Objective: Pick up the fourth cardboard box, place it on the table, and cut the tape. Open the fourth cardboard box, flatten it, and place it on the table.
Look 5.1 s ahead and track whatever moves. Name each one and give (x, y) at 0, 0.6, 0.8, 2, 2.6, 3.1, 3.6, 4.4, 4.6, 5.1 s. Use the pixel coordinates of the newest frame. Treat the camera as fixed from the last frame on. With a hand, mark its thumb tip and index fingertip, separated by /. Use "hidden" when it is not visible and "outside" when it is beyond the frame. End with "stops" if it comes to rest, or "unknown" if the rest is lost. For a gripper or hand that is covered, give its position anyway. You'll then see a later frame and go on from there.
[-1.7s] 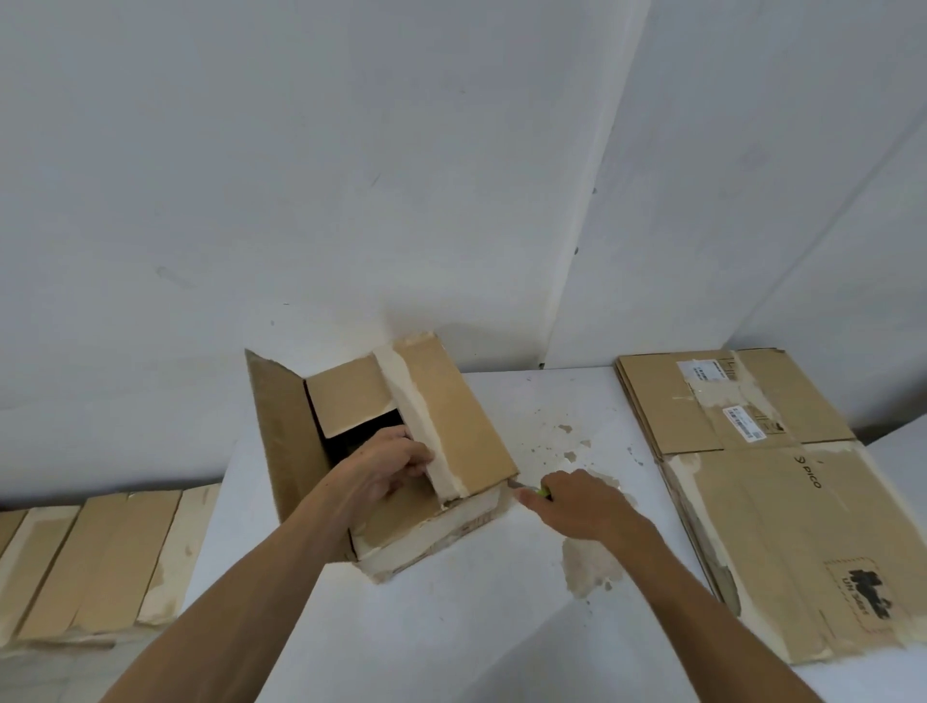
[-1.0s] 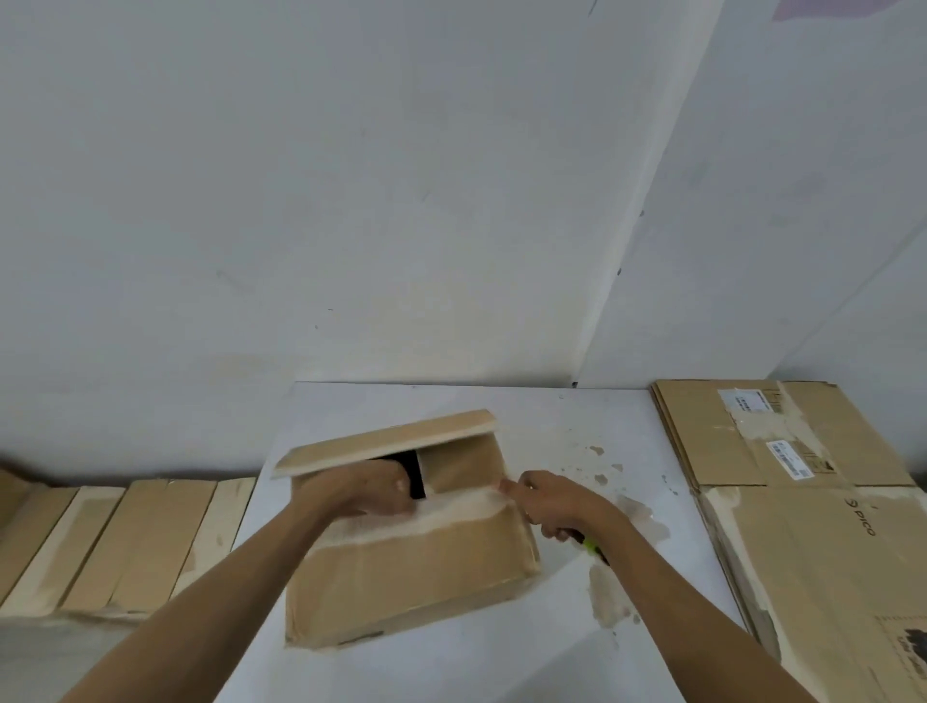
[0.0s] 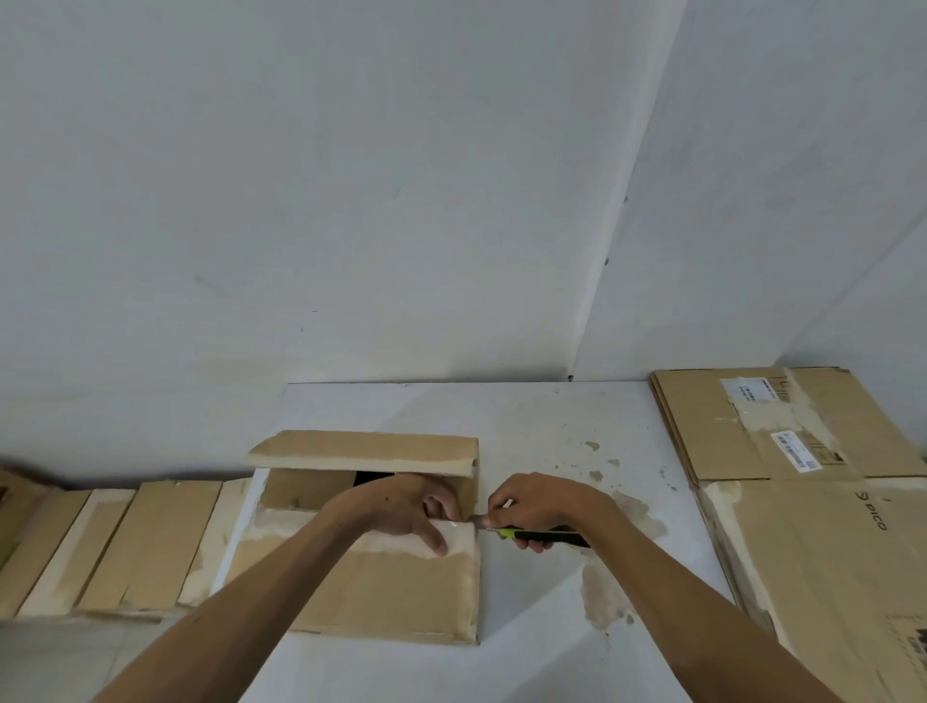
brown cardboard box with torn tape: (362, 536) (372, 506) (380, 497) (375, 503) (331, 463) (374, 450) (364, 453) (348, 455) (351, 451) (357, 442)
green and black utility knife: (536, 535) (576, 563) (578, 573) (559, 580) stops
left hand: (447, 550)/(457, 527) (451, 492)/(455, 473) (457, 460)/(457, 439) (415, 555)/(366, 525) (392, 490)/(381, 470) (347, 406)/(337, 400) (322, 410)/(297, 395) (400, 418)/(395, 367) (380, 416)/(384, 378) (438, 457)/(409, 395)
right hand: (484, 519)/(503, 535) (513, 525)/(526, 547) (549, 536)/(554, 538) (408, 484)/(441, 439) (467, 369)/(454, 362) (425, 331)/(434, 348) (416, 415)/(433, 468) (446, 371)/(404, 402) (494, 401)/(446, 438) (469, 335)/(469, 320)

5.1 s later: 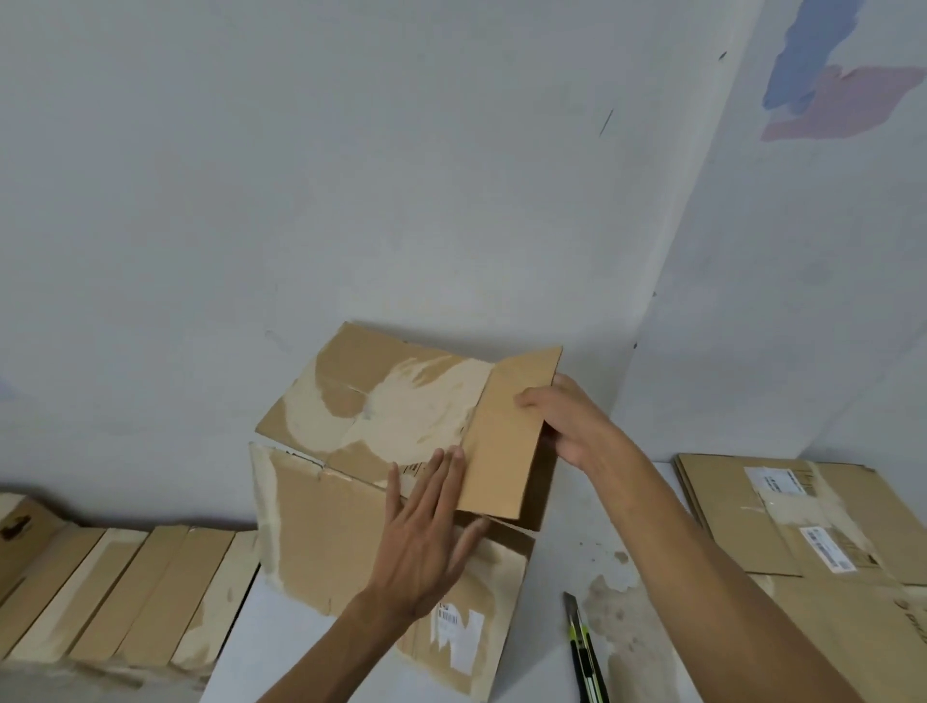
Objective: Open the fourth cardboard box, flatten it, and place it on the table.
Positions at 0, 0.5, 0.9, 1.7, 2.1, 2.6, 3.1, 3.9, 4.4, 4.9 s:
brown cardboard box with torn tape: (406, 493) (437, 477) (451, 477) (465, 458) (470, 430) (475, 429) (500, 466) (736, 536) (809, 611) (792, 634)
left hand: (480, 514)/(456, 452) (424, 396)/(331, 366) (366, 392)/(363, 383) (392, 397)/(387, 365) (366, 390)/(368, 390) (382, 394)/(382, 380) (429, 396)/(416, 415) (702, 480)/(673, 457) (808, 569)/(770, 543) (768, 580)/(713, 536)
right hand: (514, 402)/(513, 388) (557, 411)/(549, 383) (590, 435)/(603, 394) (602, 382)/(582, 348) (601, 401)/(653, 388) (599, 436)/(591, 436) (632, 469)/(636, 460) outside outside outside

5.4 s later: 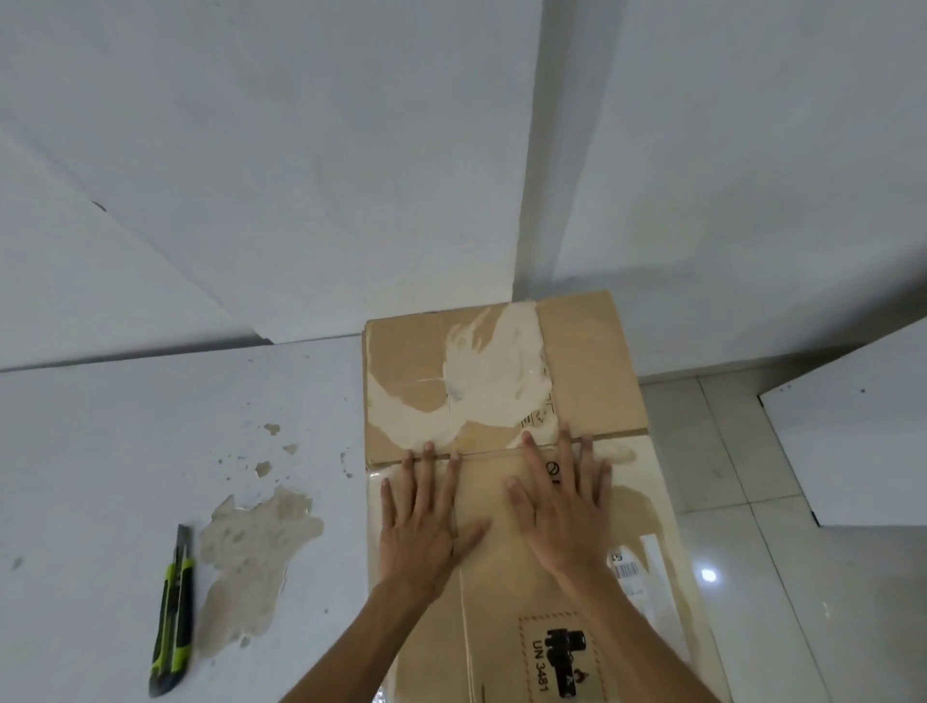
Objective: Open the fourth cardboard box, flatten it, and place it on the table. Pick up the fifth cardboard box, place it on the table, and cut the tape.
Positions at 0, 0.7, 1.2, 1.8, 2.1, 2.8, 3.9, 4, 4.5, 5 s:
brown cardboard box with torn tape: (507, 493) (498, 475) stops
left hand: (482, 515)/(444, 455) (481, 588)/(472, 530) (493, 509)/(480, 457) (494, 452)/(464, 368) (488, 445)/(451, 346) (440, 451)/(421, 403) outside outside outside outside
right hand: (514, 482)/(536, 435) (526, 564)/(538, 510) (519, 501)/(532, 449) (479, 379)/(500, 324) (481, 386)/(501, 317) (496, 444)/(519, 372) outside outside outside outside

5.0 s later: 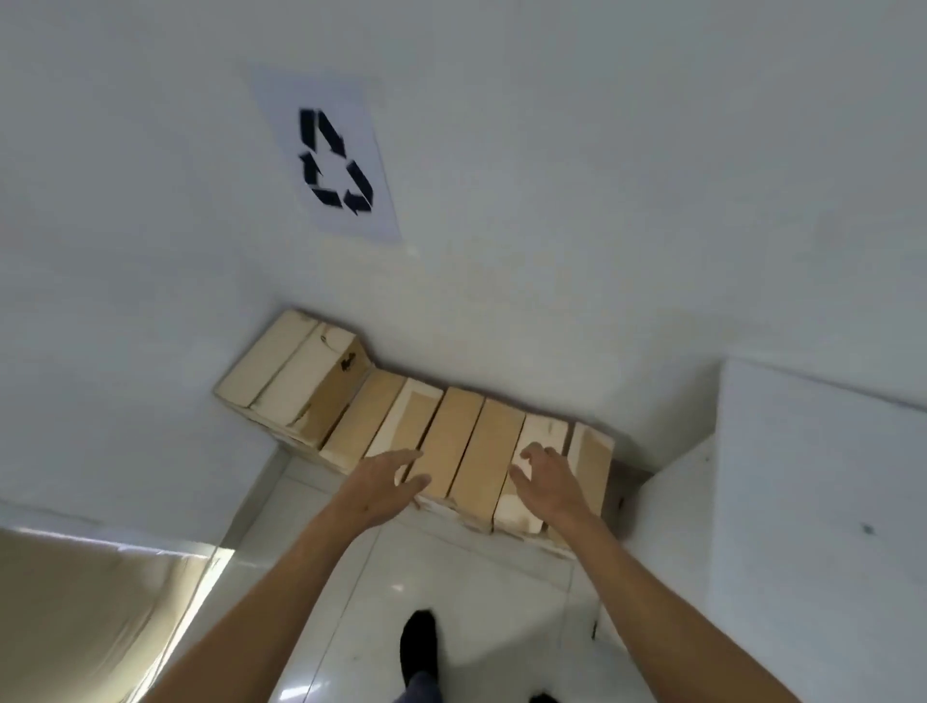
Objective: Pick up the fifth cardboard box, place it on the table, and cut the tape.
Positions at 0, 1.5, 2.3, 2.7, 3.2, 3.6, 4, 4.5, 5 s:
brown cardboard box with pale flap: (555, 478) (565, 472) (596, 459) outside outside outside outside outside outside
left hand: (429, 476)/(421, 451) (557, 473)/(521, 447) (547, 418)/(513, 400) (829, 540)/(846, 580) outside outside outside outside outside
right hand: (511, 463)/(521, 455) (627, 489)/(614, 488) (691, 480)/(698, 486) outside outside outside outside outside outside

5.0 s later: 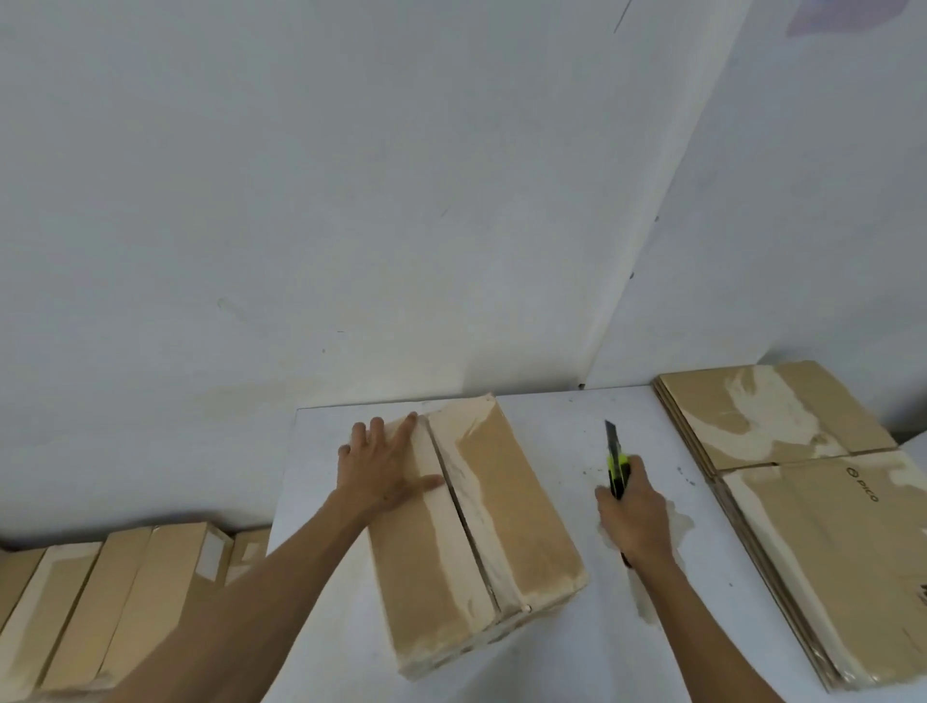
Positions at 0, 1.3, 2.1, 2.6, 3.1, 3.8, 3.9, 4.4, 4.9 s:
brown cardboard box with pale flap: (466, 529) (488, 554) (488, 556) (487, 557) (481, 554) (466, 538) (466, 538) (466, 535) (457, 517)
green and black utility knife: (620, 481) hidden hidden (604, 565) (638, 605) (643, 592) (663, 614) (695, 653) (535, 607)
left hand: (446, 477)/(409, 415) (418, 480)/(409, 456) (419, 480)/(409, 456) (417, 480)/(408, 454) (479, 564)/(483, 528) (506, 634)/(467, 510) (508, 635)/(467, 508) (542, 676)/(506, 535) (496, 628)/(503, 553)
right hand: (602, 493)/(612, 478) (437, 453)/(447, 463) (450, 477)/(467, 501) (488, 524)/(508, 552) (513, 553)/(531, 581) (521, 551)/(538, 581) (535, 570)/(553, 598) (549, 598)/(569, 617) (538, 602)/(567, 637)

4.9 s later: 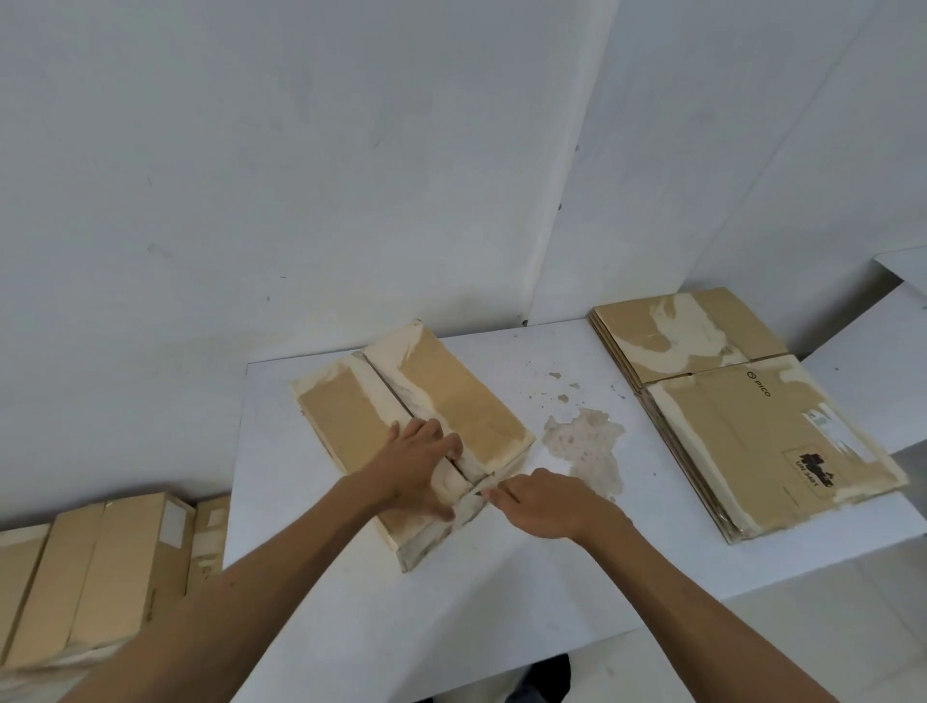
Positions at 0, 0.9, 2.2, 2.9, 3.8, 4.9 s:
brown cardboard box with pale flap: (413, 432) (411, 430) (388, 486) (377, 462) (390, 429) (352, 443)
green and black utility knife: (485, 491) (563, 524) (451, 403) (467, 350) (425, 368) (466, 406)
left hand: (453, 518)/(456, 458) (437, 521)/(447, 456) (393, 414)/(337, 377) (385, 413)/(327, 359) (351, 341)/(310, 335) (408, 461)/(410, 476)
right hand: (487, 487)/(514, 515) (462, 497)/(481, 492) (439, 401)/(469, 393) (388, 380)/(412, 365) (400, 386)/(440, 353) (432, 428)/(472, 411)

